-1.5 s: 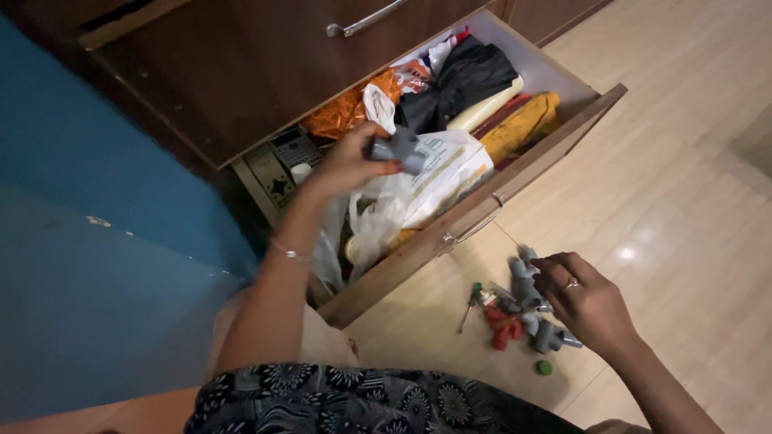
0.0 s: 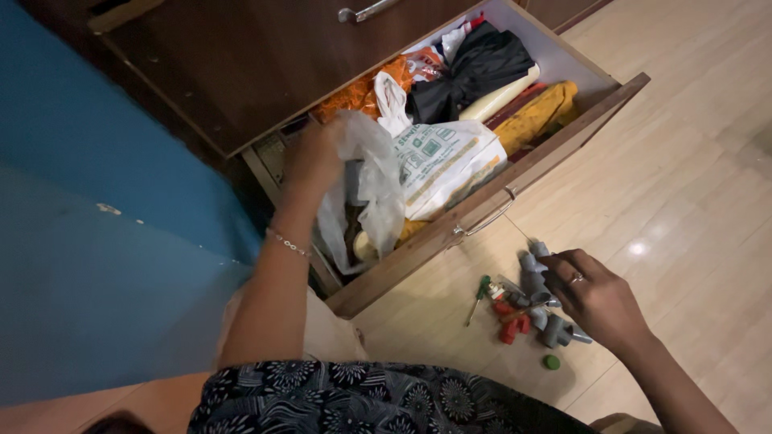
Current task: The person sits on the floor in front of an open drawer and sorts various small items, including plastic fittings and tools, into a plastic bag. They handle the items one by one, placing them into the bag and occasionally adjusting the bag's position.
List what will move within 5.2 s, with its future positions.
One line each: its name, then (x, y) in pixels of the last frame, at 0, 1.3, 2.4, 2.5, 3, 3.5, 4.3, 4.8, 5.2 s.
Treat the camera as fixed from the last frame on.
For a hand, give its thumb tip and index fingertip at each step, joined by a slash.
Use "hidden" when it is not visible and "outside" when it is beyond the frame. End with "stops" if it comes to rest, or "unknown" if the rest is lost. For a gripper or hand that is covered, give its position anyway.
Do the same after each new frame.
clear plastic bag: (363, 187) (401, 101) (588, 40) (578, 69) (580, 91) (565, 109) stops
left hand: (329, 149)/(339, 128) (333, 73)/(330, 32) (541, 141)/(548, 99) (531, 153)/(539, 111) (527, 142)/(517, 100) (553, 183)/(554, 159) (525, 260)/(550, 212) (524, 260)/(546, 213) (551, 257)/(553, 226)
right hand: (551, 287)/(545, 261) (491, 97)/(485, 95) (595, 129)/(577, 94) (606, 114)/(613, 62) (608, 116)/(612, 94) (673, 299)/(660, 291) (539, 337)/(540, 316) (529, 326)/(533, 320) (594, 331)/(591, 306)

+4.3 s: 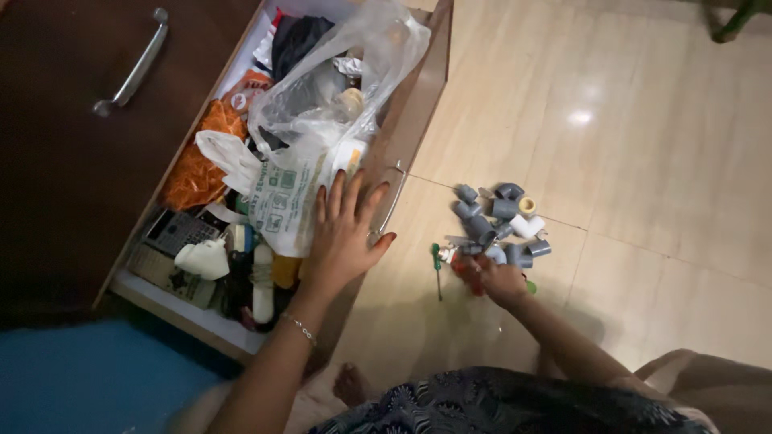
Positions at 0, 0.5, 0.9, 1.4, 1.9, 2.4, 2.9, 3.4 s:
small yellow-brown tool: hidden hidden hidden hidden hidden (395, 184) (338, 101) (358, 102)
left hand: (392, 236)/(382, 183) (391, 236)/(380, 185) (405, 223)/(389, 194) (475, 283)/(467, 277) (466, 273)/(469, 264) (377, 213)/(379, 205) (342, 105)/(330, 111) (401, 167)/(381, 167)
right hand: (482, 274)/(473, 257) (471, 270)/(472, 262) (507, 250)/(493, 230) (499, 270)/(482, 238) (477, 278)/(473, 238) (555, 183)/(565, 186) (566, 172)/(578, 176) (568, 171)/(578, 172)

